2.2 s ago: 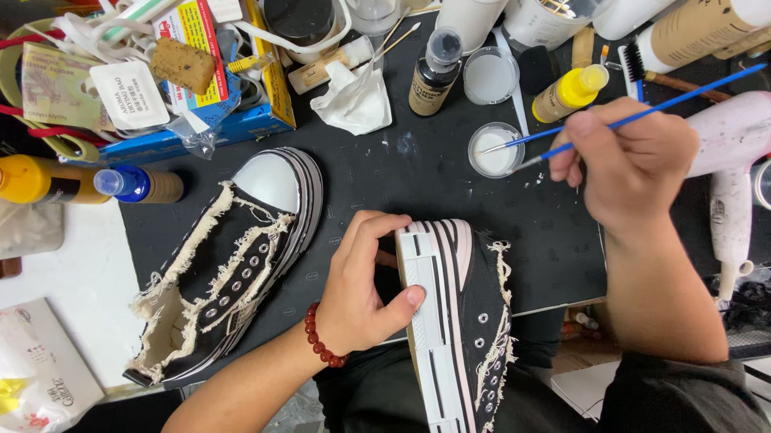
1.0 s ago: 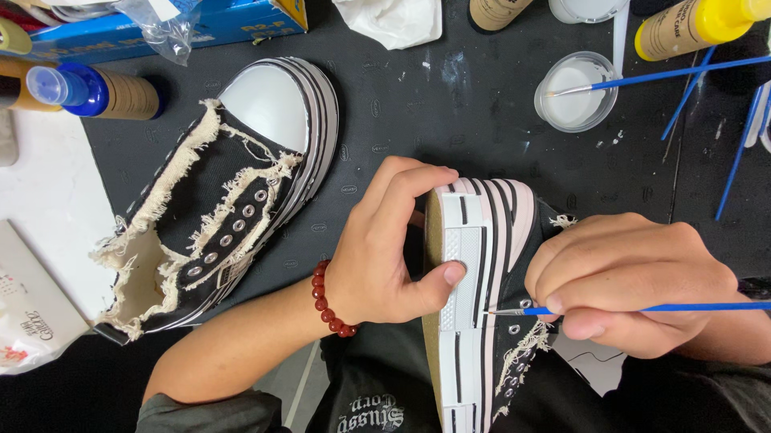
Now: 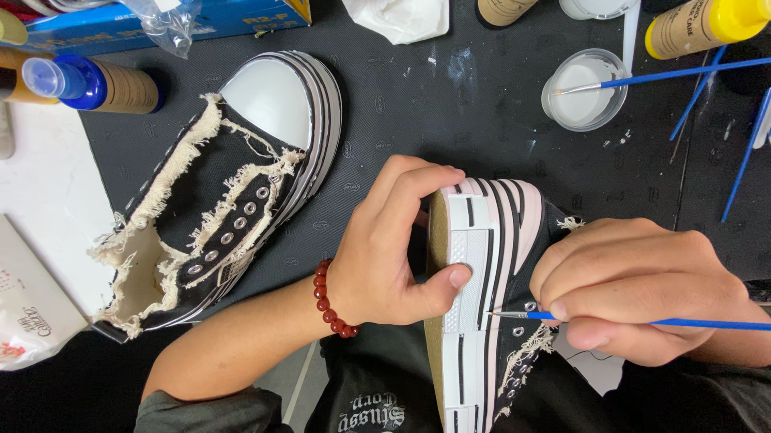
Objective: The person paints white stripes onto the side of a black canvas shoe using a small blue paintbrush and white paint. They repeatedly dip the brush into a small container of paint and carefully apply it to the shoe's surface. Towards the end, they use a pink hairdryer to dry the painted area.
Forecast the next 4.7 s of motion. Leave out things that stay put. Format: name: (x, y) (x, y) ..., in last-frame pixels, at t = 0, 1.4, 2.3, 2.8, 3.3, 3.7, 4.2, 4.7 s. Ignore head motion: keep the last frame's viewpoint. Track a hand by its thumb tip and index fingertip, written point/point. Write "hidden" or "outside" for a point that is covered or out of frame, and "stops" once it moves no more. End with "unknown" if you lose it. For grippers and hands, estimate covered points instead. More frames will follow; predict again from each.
black canvas sneaker with striped sole: (494, 313) (491, 321) (488, 319) (495, 326) (495, 328) (496, 330) (501, 330) (503, 328)
thin blue paintbrush: (649, 321) (647, 321) (647, 313) (658, 312) (660, 316) (660, 313) (669, 310) (672, 304)
right hand: (569, 341)/(565, 310) (585, 334)/(577, 303) (593, 321)/(583, 292) (612, 314)/(596, 290) (609, 317)/(595, 294) (621, 318)/(604, 287) (638, 307)/(617, 277) (642, 294)/(617, 274)

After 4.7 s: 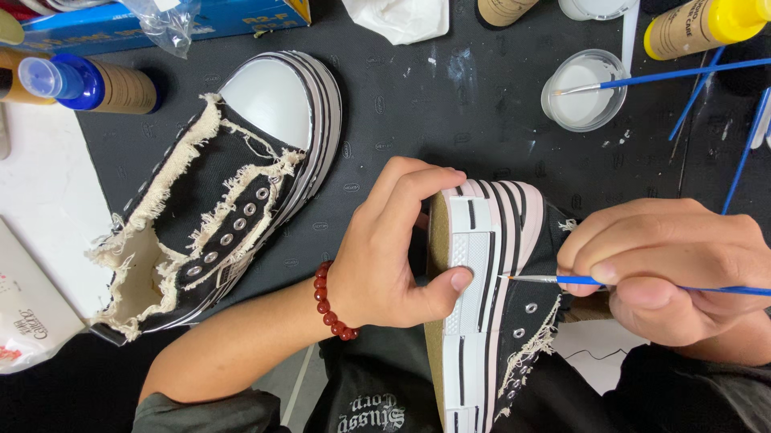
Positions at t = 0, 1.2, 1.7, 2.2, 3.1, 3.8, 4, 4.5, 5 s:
black canvas sneaker with striped sole: (495, 313) (507, 321) (516, 324) (516, 325) (517, 325) (515, 350) (513, 374) (492, 397) (490, 383)
thin blue paintbrush: (658, 285) (661, 347) (675, 352) (676, 355) (679, 362) (676, 382) (708, 361) outside (729, 164)
left hand: (464, 271)/(450, 182) (478, 281)/(462, 194) (487, 284)/(471, 196) (486, 284)/(471, 197) (488, 283)/(471, 193) (485, 302)/(469, 219) (479, 307)/(469, 219) (454, 330)/(447, 264) (456, 314)/(445, 248)
right hand: (628, 275)/(606, 258) (596, 369)/(577, 330) (607, 369)/(590, 332) (599, 372)/(586, 334) (596, 380)/(586, 340) (610, 398)/(597, 364) (633, 360)/(614, 341) outside (686, 172)/(678, 166)

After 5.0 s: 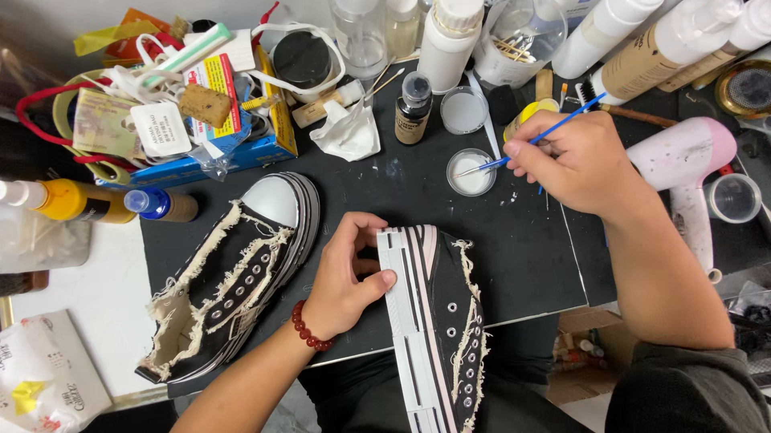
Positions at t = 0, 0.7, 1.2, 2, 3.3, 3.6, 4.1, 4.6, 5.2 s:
black canvas sneaker with striped sole: (434, 333) (435, 341) (409, 343) (404, 354) (455, 390) (460, 406) (457, 406) (460, 404) (464, 415)
thin blue paintbrush: (537, 137) (508, 160) (511, 159) (618, 150) outside outside hidden hidden outside
left hand: (395, 274)/(384, 231) (400, 313)/(385, 242) (363, 331)/(347, 250) (347, 370)/(289, 253) outside/(374, 335) outside/(382, 357) outside/(382, 362) outside/(382, 363) outside/(386, 375)
right hand: (515, 146)/(515, 147) (484, 173)/(491, 169) (485, 172)/(491, 169) (601, 141)/(591, 155) unknown

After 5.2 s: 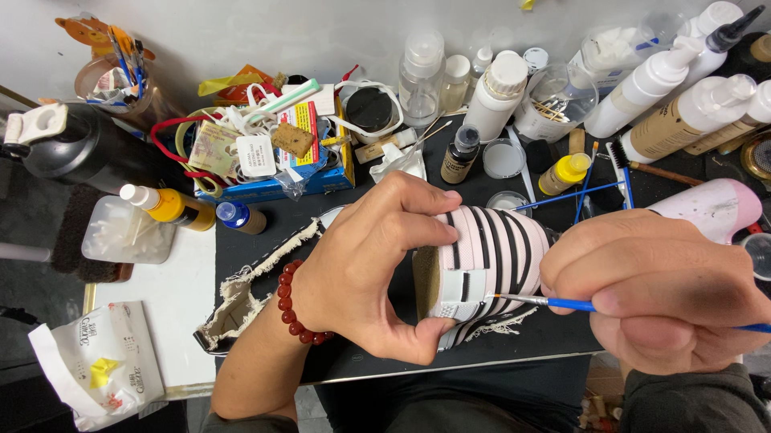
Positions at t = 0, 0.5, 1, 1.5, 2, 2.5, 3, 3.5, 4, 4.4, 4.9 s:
thin blue paintbrush: (640, 313) (640, 317) (644, 308) (650, 298) (650, 298) (650, 298) (660, 279) (651, 277) (642, 290) (638, 299) (638, 296)
left hand: (445, 320)/(446, 231) (446, 320)/(447, 231) (448, 323)/(446, 234) (448, 320)/(447, 230) (448, 317)/(446, 227) (450, 317)/(445, 226) (445, 312)/(439, 218) (442, 309)/(439, 219) (438, 304)/(435, 215) (437, 307)/(434, 218) (435, 310)/(432, 219)
right hand: (677, 333)/(617, 292) (656, 332)/(605, 303) (668, 319)/(611, 275) (701, 318)/(639, 275) (688, 315)/(626, 270) (704, 316)/(624, 268) (711, 295)/(649, 252) (706, 296)/(646, 255) (718, 315)/(660, 267) (692, 311)/(621, 270) (731, 315)/(641, 277)

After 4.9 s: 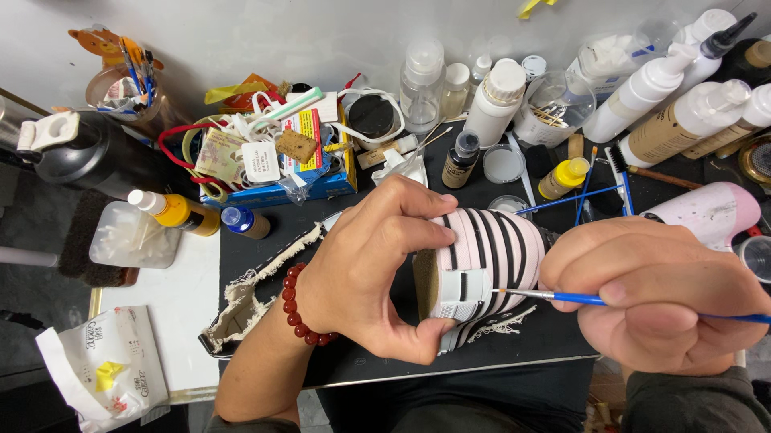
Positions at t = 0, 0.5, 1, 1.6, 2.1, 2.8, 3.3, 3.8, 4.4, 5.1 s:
black canvas sneaker with striped sole: (481, 271) (483, 263) (488, 247) (483, 220) (479, 216) (462, 252) (431, 328) (432, 312) (436, 266) (434, 264)
thin blue paintbrush: (642, 306) (645, 293) (729, 232) (607, 172) (577, 180) (576, 180) (543, 193) (593, 189) (545, 220) (539, 236)
left hand: (446, 320)/(442, 233) (447, 314)/(444, 225) (446, 284)/(437, 195) (452, 229)/(427, 155) (448, 215)/(421, 146) (425, 194)/(411, 143) (428, 272)/(445, 229) (433, 268)/(456, 229) (422, 259)/(439, 218) (419, 262)/(440, 218)
right hand: (732, 324)/(645, 287) (700, 308)/(626, 268) outside/(750, 204) (576, 174)/(582, 181) (555, 187)/(559, 191) (556, 185)/(558, 187) (525, 203)/(529, 202) (594, 180)/(567, 194) (543, 226)/(518, 235) (536, 241)/(513, 241)

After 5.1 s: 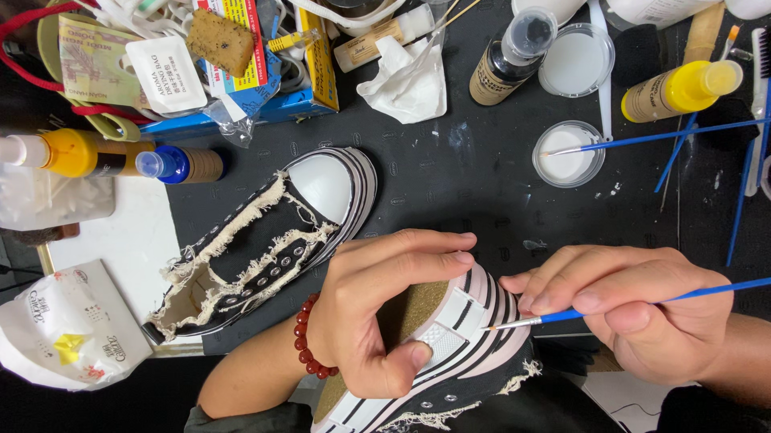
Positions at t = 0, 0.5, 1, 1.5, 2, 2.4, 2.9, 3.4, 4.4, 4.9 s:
black canvas sneaker with striped sole: (440, 357) (441, 361) (442, 362) (443, 366) (444, 370) (445, 372) (444, 374) (444, 378) stops
thin blue paintbrush: (632, 304) (632, 298) (632, 325) (634, 334) (636, 344) (636, 347) (640, 344) (642, 338) (648, 349) (645, 380)
left hand: (415, 346)/(455, 259) (416, 354)/(452, 268) (418, 357)/(454, 268) (423, 360)/(456, 274) (420, 363)/(456, 277) (422, 367)/(458, 279) (419, 370)/(458, 282) (418, 376)/(457, 286) (418, 384)/(456, 288) (423, 386)/(456, 291)
right hand: (625, 314)/(579, 299) (635, 297)/(584, 291) (635, 338)/(588, 309) (638, 347)/(589, 317) (631, 361)/(584, 329) (629, 364)/(582, 333) (632, 358)/(588, 327) (637, 350)/(589, 319) (650, 354)/(607, 328) (628, 380)/(602, 354)

